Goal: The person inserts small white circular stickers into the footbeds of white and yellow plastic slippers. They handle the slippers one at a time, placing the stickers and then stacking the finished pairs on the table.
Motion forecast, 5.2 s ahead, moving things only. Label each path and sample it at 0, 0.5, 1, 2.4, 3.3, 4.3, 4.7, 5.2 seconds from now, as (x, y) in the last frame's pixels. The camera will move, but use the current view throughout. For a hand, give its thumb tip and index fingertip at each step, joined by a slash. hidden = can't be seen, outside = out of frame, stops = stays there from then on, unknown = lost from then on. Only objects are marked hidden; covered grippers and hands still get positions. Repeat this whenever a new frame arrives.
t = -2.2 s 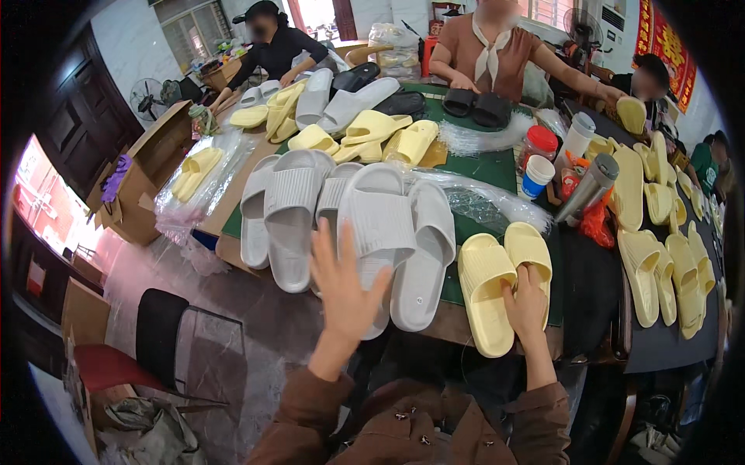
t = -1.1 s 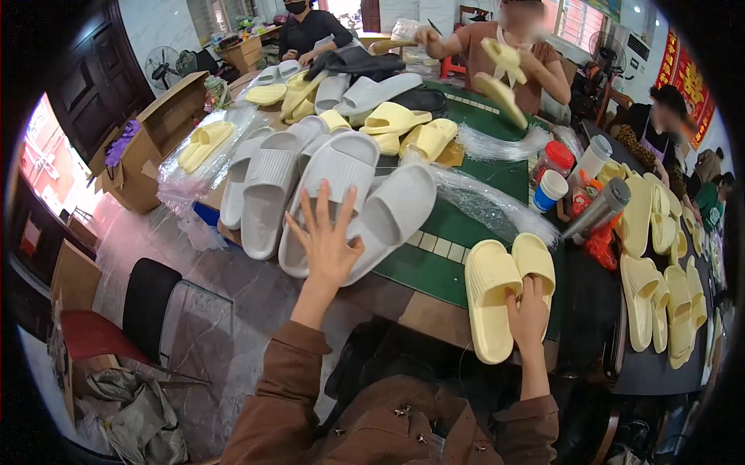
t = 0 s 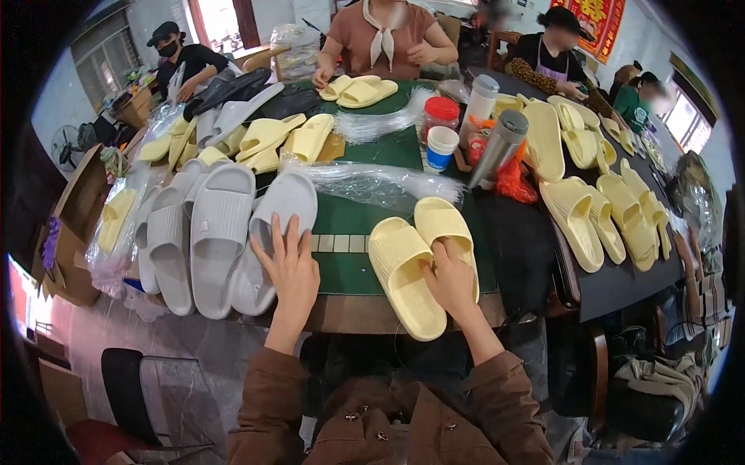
yellow slipper: (406, 277) (393, 290) (381, 282) (382, 282) (385, 292) (392, 290) stops
yellow slipper with size sticker: (447, 250) (440, 264) (434, 273) (450, 296) stops
thin clear plastic tie: hidden hidden hidden hidden (442, 211) (439, 240) (433, 247) (425, 276)
left hand: (309, 256)/(304, 234) (374, 281)/(376, 248) (356, 273)/(362, 239) (415, 267)/(422, 239) (426, 276)/(433, 248) (438, 281)/(446, 250) (405, 245)/(414, 234) (335, 247)/(350, 244)
right hand: (424, 261)/(434, 248) (407, 279)/(421, 263) (409, 281)/(416, 265) (457, 198)/(450, 192) (449, 202)/(449, 200) (471, 232)/(458, 224) (461, 259)/(458, 236) (508, 289)/(504, 268)

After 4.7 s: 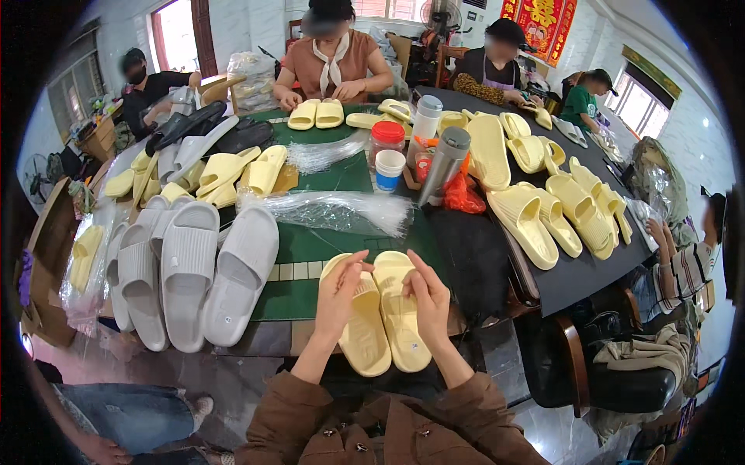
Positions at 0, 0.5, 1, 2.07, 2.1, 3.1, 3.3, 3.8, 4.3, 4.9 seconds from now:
thin clear plastic tie: (387, 266) (381, 294) (392, 333) (384, 330) (384, 330) (381, 301) (381, 299) (386, 265) (373, 258) (361, 251)
left hand: (360, 267)/(367, 256) (294, 275)/(307, 271) (322, 324)/(301, 296) (366, 346)/(370, 347) (366, 346)/(371, 346) (396, 312)/(370, 292) (388, 300)/(368, 294) stops
right hand: (414, 275)/(409, 253) (464, 297)/(458, 278) (462, 307)/(461, 306) (405, 325)/(406, 305) (405, 323)/(407, 303) (389, 290)/(391, 294) (388, 290)/(389, 296) (394, 248)/(393, 245) (372, 249)/(377, 245) (363, 245)/(359, 244)

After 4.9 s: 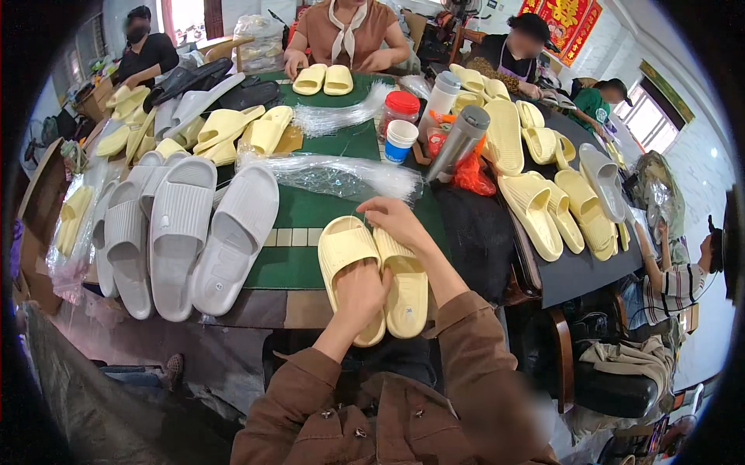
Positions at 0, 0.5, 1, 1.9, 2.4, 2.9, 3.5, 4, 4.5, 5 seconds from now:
yellow slipper: (352, 279) (347, 294) (350, 288) stops
thin clear plastic tie: (364, 221) (359, 223) (367, 202) (368, 207) (371, 206) (370, 206) (371, 205) (368, 205) (368, 200) (427, 220)
left hand: (389, 269)/(370, 268) (379, 278)/(364, 280) (365, 204)/(361, 196) (365, 207)/(363, 207) (365, 209)/(365, 207) (367, 209)/(366, 206) (367, 209)/(367, 206) (366, 209)/(365, 207) (359, 212)/(360, 198) (356, 212)/(358, 195)
right hand: (367, 215)/(362, 214) (363, 210)/(359, 211) (374, 200)/(368, 200) (373, 204)/(372, 200) (377, 201)/(376, 197) (377, 202)/(374, 198) (377, 204)/(375, 198) (372, 206)/(368, 202) (386, 195)/(382, 194) (503, 202)/(501, 198)

